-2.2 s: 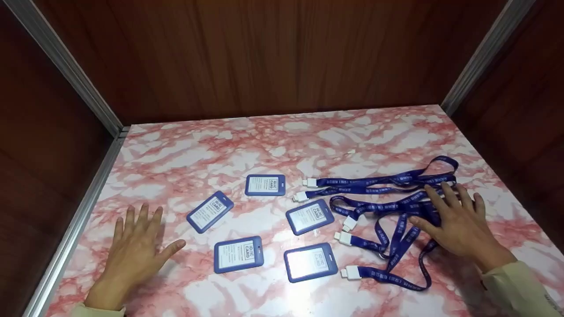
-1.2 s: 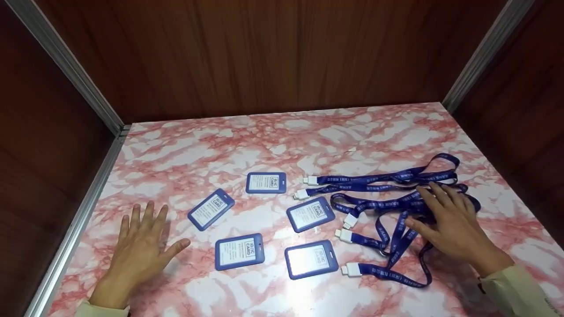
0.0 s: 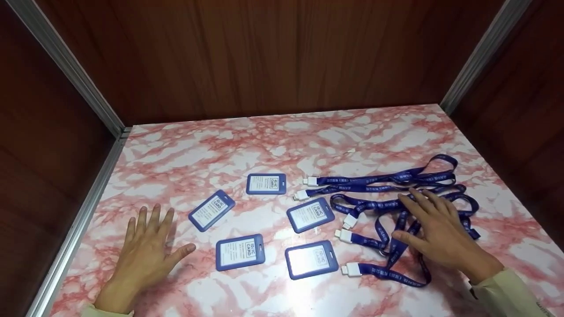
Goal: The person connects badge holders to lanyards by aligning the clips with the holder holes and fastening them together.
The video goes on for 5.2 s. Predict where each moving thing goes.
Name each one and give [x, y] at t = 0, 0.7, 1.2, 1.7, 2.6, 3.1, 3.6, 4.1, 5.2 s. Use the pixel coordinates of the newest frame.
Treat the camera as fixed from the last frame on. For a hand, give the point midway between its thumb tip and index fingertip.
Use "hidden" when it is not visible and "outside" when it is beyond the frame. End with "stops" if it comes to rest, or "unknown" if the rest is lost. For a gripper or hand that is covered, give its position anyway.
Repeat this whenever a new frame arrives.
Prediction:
left hand: [187, 223] [196, 227] [203, 230] unknown
right hand: [400, 210] [394, 212] [392, 217] [388, 219] [377, 230] [374, 236] [368, 243] [363, 248] [355, 263]

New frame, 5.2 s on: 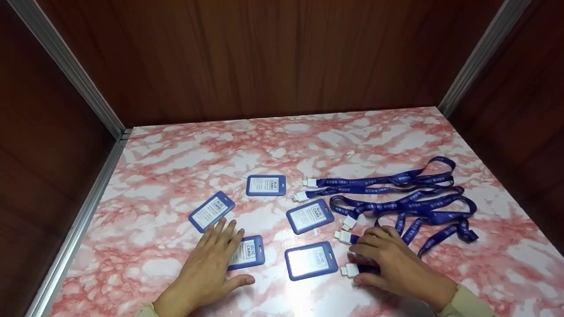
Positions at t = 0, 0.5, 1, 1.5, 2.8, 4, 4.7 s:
left hand: [253, 251] [260, 254] [269, 258] [275, 260] [293, 261] [301, 262] [300, 260]

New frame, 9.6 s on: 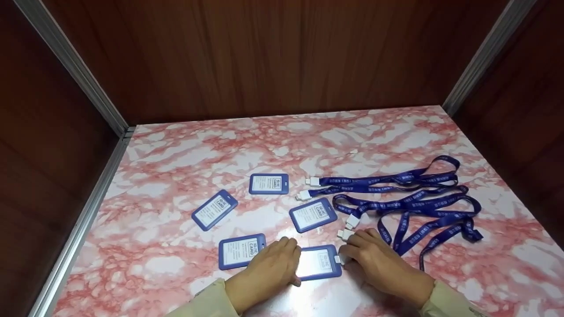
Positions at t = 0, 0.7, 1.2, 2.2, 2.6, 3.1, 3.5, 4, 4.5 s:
left hand: [304, 264] [304, 269] [303, 268] [290, 257] [284, 254] [277, 252] [272, 250] [268, 249] [264, 249]
right hand: [349, 257] [347, 258] [347, 253] [348, 248] [352, 244] [354, 238] stops

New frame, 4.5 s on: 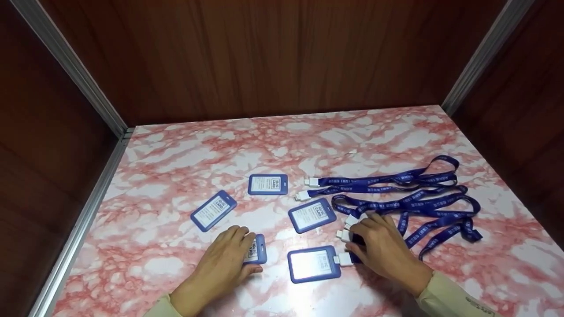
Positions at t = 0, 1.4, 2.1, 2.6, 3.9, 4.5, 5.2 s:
left hand: [263, 249] [263, 250] [258, 250] [256, 249] [247, 248] [243, 249] [241, 250]
right hand: [352, 237] [353, 241] [350, 240] [349, 237] [340, 236] [337, 234] [335, 234]

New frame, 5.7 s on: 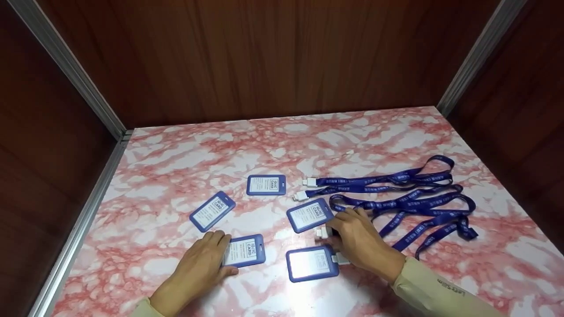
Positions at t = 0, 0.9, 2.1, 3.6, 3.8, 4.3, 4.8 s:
blue lanyard with white clip: [394, 222] [390, 223] [386, 222] [380, 223] [379, 223] [377, 224] [374, 225]
right hand: [332, 233] [324, 230] [314, 233] [300, 237] [300, 239] [297, 240] [294, 242]

